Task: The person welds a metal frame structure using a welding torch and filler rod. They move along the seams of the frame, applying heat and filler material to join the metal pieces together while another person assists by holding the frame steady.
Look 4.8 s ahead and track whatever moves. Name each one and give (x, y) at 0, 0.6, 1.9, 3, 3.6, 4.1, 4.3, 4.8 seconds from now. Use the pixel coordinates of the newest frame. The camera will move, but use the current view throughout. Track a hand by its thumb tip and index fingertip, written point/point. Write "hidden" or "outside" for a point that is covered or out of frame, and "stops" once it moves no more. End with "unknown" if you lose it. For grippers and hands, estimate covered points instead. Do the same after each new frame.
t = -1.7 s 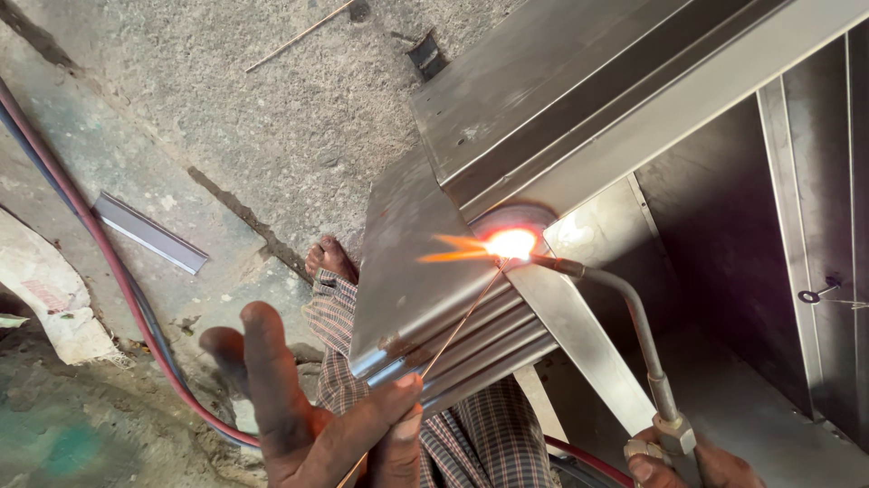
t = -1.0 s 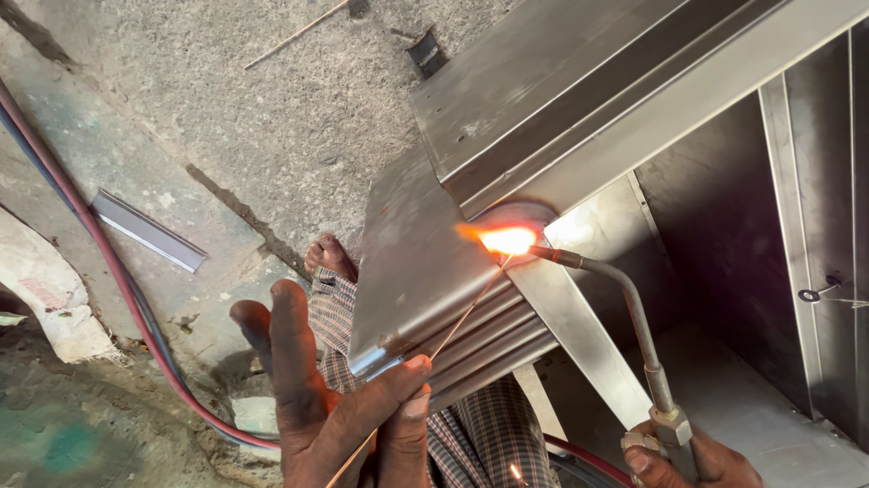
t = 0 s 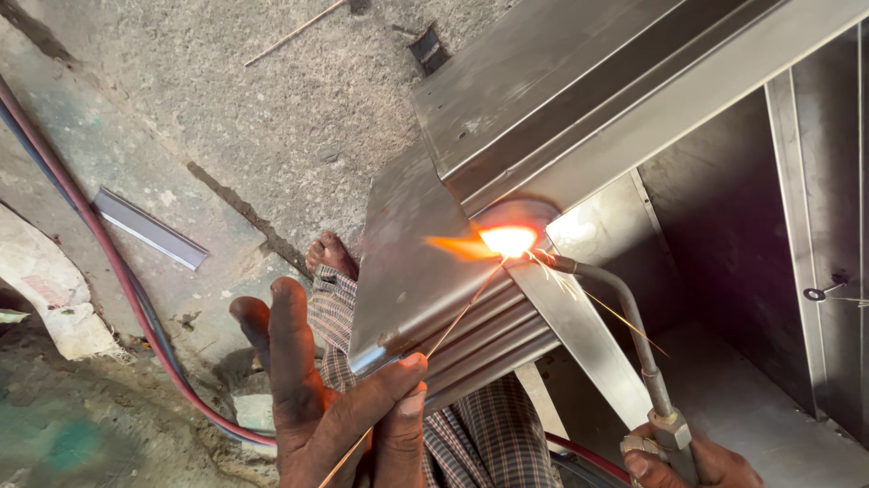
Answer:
left hand: (414, 386)/(422, 378) (422, 379)/(430, 374) (330, 451)/(352, 420) (331, 458)/(355, 428) (332, 444)/(361, 416) (334, 443)/(365, 417) (330, 446)/(360, 415) (328, 443)/(356, 413)

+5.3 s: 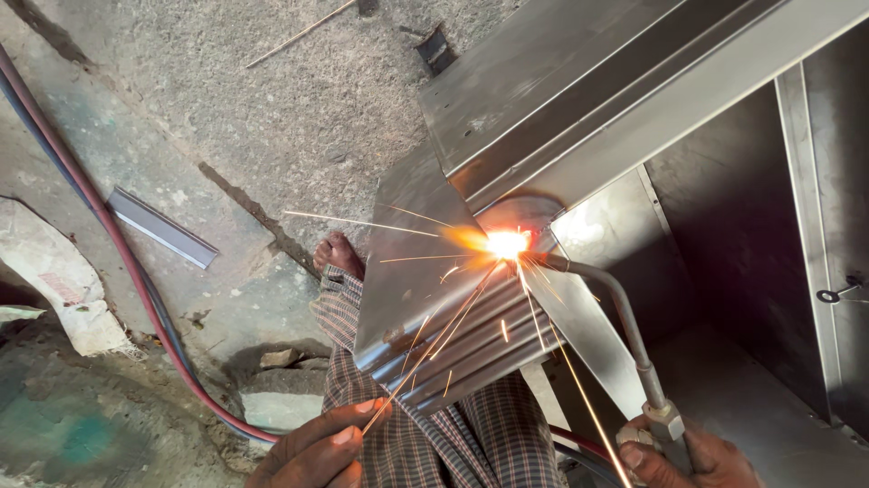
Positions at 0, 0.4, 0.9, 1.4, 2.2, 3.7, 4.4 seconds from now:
thin copper filler rod: (429, 350) (430, 349) (431, 347) (432, 342) (438, 345) (441, 342) (443, 336)
left hand: (340, 439)/(364, 417) (342, 447)/(355, 407) (352, 457)/(350, 426) (349, 452)/(360, 420) (361, 464)/(354, 430) (365, 458)/(369, 421) (379, 452)/(370, 421)

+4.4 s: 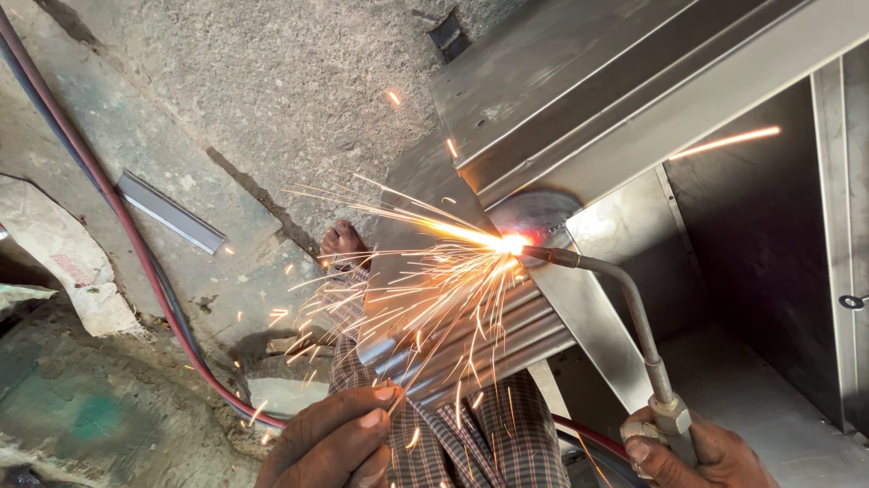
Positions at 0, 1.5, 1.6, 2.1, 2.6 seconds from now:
gas welding torch: (648, 342) (649, 348) (652, 352) (704, 325) (733, 328)
thin copper filler rod: (449, 333) (450, 339) (450, 339) (406, 345) (388, 353)
left hand: (381, 450)/(372, 419) (387, 450)/(378, 421) (381, 454)/(375, 413) (322, 448)/(326, 425) (313, 445)/(311, 437)
right hand: (638, 439)/(643, 426) (637, 443)/(643, 425) (645, 446)/(643, 421) (648, 427)/(653, 421) (655, 429)/(656, 425)

